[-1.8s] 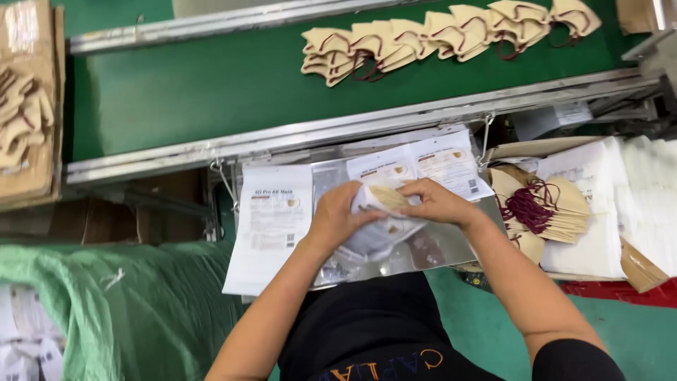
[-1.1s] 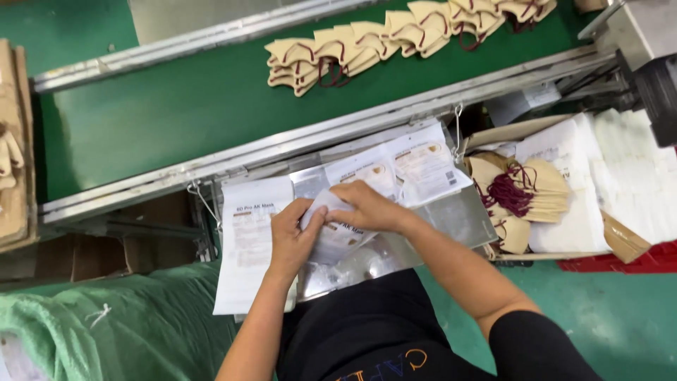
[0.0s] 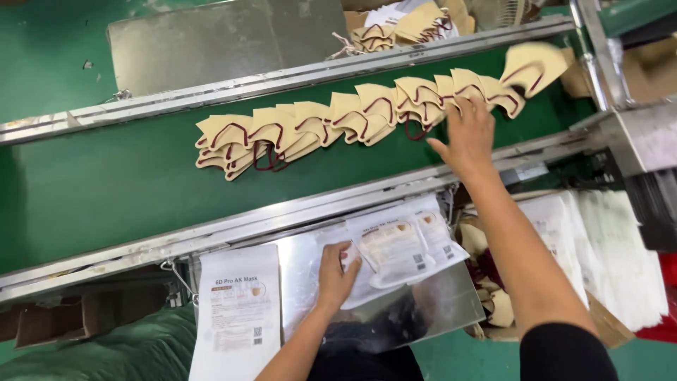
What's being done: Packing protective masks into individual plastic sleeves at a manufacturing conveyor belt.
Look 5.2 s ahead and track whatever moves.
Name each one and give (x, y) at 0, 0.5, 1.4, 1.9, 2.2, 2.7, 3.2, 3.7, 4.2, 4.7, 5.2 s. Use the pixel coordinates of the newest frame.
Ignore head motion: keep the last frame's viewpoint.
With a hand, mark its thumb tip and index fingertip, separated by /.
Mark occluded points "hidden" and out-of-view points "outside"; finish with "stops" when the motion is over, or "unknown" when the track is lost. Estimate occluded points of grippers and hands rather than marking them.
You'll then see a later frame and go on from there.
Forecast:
stack of beige masks with maroon loops: (312, 125) (296, 138) (279, 156) (273, 159) (310, 175) (310, 183) (282, 191) (272, 196) (270, 191) (319, 155) (300, 151)
left hand: (358, 260)/(346, 245) (356, 267)/(352, 254) (227, 147)/(193, 160) (250, 137)/(271, 161) (303, 191)/(289, 148) (311, 201)/(295, 156) (289, 213)/(249, 148) (278, 220)/(261, 159) (272, 211)/(259, 156) (245, 191)/(187, 156) (200, 159)/(190, 145)
right hand: (432, 138)/(449, 105) (395, 113)/(390, 105) (297, 183)/(307, 134) (291, 183)/(291, 148) (326, 187)/(334, 117) (310, 203)/(313, 145) (272, 185)/(281, 159) (259, 218)/(267, 168) (259, 211)/(269, 164) (318, 147)/(316, 134) (304, 131)/(310, 133)

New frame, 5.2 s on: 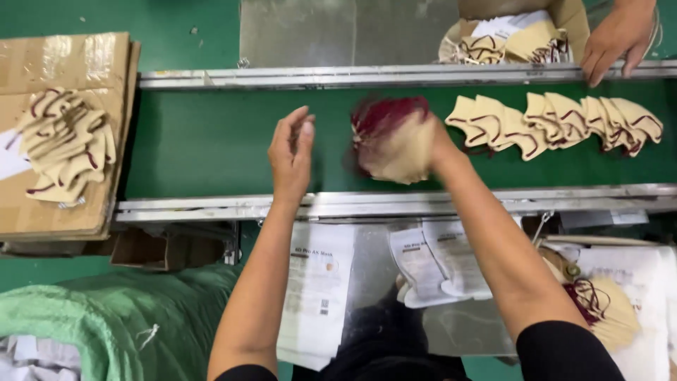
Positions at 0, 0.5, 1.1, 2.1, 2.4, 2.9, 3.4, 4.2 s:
white printed plastic mask sleeve: (317, 286) (317, 286) (313, 288) (355, 344) (378, 369) (399, 352) (413, 353) (432, 373)
stack of beige masks with maroon loops: (394, 141) (376, 168) (379, 186) (435, 281) (439, 280) (411, 262) (409, 276) hidden
left hand: (308, 129)/(302, 114) (374, 190)/(367, 135) (317, 245)/(312, 236) (372, 301)/(370, 293) (403, 329)/(412, 321) (412, 304)/(411, 298) (397, 306)/(383, 273) (382, 288)/(380, 286)
right hand: (400, 122)/(404, 125) (362, 188)/(379, 145) (390, 184)/(392, 162) (443, 300)/(437, 270) (444, 284)/(427, 253) (426, 294)/(404, 263) (435, 301)/(424, 288) (428, 294)/(415, 258)

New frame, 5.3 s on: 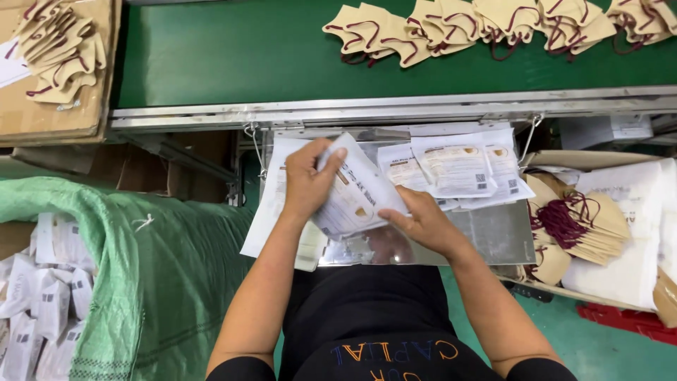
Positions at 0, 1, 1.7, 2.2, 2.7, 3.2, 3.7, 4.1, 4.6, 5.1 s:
white printed plastic mask sleeve: (351, 188) (404, 162) stops
stack of beige masks with maroon loops: (413, 30) (384, 43) (353, 54) (355, 54) (358, 66) (375, 56) (364, 59) (370, 54) (354, 62) (385, 48)
left hand: (344, 152)/(341, 154) (402, 178)/(388, 159) (332, 51)/(296, 43) (337, 44)/(325, 62) (349, 72)/(342, 64) (373, 69)/(366, 56) (366, 101)/(357, 33) (371, 90)/(360, 29) (356, 99)/(347, 25) (322, 49)/(294, 21)
right hand: (381, 213)/(377, 196) (454, 56)/(462, 17) (379, 70)/(389, 48) (355, 75)/(372, 44) (460, 59)/(499, 17) (379, 105)/(383, 69) (358, 94)/(368, 18) (359, 80)/(373, 25) (343, 88)/(353, 38) (384, 32)/(387, 24)

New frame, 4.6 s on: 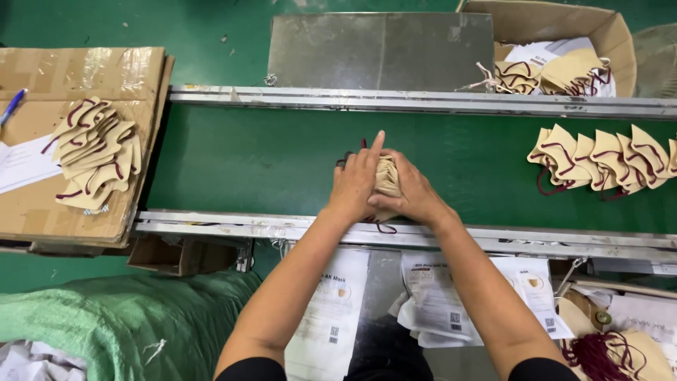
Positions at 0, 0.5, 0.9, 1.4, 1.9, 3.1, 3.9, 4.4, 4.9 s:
white printed plastic mask sleeve: (330, 309) (330, 309) (330, 309) (330, 309) (330, 309) (383, 355) (362, 377) outside (371, 376)
stack of beige masks with maroon loops: (384, 182) (417, 156) (403, 187) (390, 182) (400, 171) (391, 285) (417, 300) (426, 309) (411, 305)
left hand: (381, 203)/(377, 133) (350, 162)/(322, 128) (402, 197)/(394, 134) (387, 185)/(379, 147) (403, 195)/(413, 140) (373, 320)/(381, 305) (375, 332)/(375, 322) (386, 365)/(393, 359) (404, 350)/(403, 342)
right hand: (370, 202)/(383, 147) (417, 141)/(420, 130) (395, 178)/(403, 161) (488, 130)/(485, 131) (389, 189)/(413, 143) (382, 308)/(383, 260) (417, 318)/(423, 286) (436, 323)/(412, 280) (419, 334)/(405, 290)

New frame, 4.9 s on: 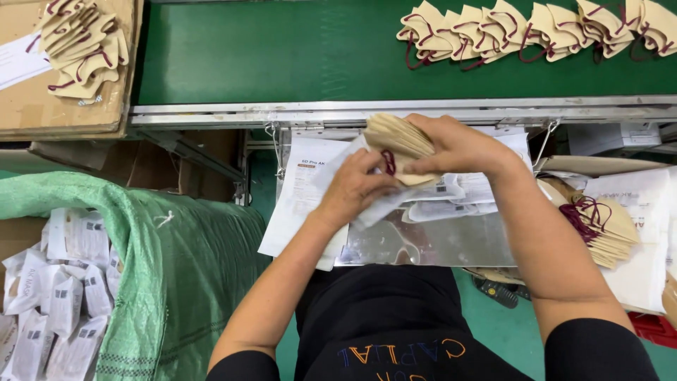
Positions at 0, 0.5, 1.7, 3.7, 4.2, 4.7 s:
white printed plastic mask sleeve: (365, 188) (381, 189) (378, 204) hidden hidden hidden
pile of packed mask sleeves: (460, 185) (460, 185) (460, 185) (385, 165) outside hidden
left hand: (395, 192)/(394, 184) (387, 182)/(382, 160) (376, 182)/(368, 183) (387, 179)/(344, 155) outside (23, 225)/(2, 212)
right hand: (407, 171)/(394, 138) (411, 177)/(396, 142) (382, 194)/(382, 178) unknown

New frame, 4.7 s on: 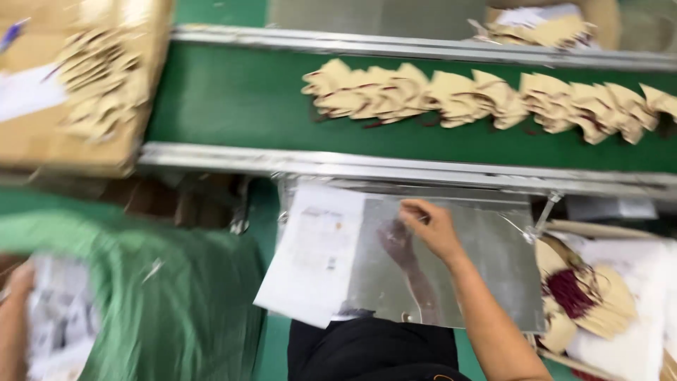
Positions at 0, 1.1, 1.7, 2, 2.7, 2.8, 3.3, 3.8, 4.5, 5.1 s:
white printed plastic mask sleeve: (314, 252) (314, 252) (314, 252) (314, 252) (314, 252) (314, 252) (314, 252) (314, 252) (314, 252) (343, 239)
stack of beige masks with maroon loops: (391, 95) (384, 111) (387, 107) (399, 104) (416, 122) (406, 118) (414, 136) (462, 199) (416, 250) (440, 223)
left hand: (75, 234)/(55, 218) (349, 99)/(325, 101) (359, 99)/(359, 104) (365, 89)/(371, 110) (403, 148)/(407, 104) (397, 150)/(398, 96) (402, 140)/(394, 91) (383, 173)/(379, 164) (399, 254)/(412, 223) (343, 202)/(345, 198)
right hand: (404, 216)/(404, 203) (401, 131)/(420, 101) (406, 126)/(410, 96) (411, 134)/(422, 100) (402, 140)/(414, 98) (401, 139)/(413, 91) (423, 126)/(422, 118) (452, 178)/(454, 167) (408, 270)/(416, 230) (448, 225)/(449, 206)

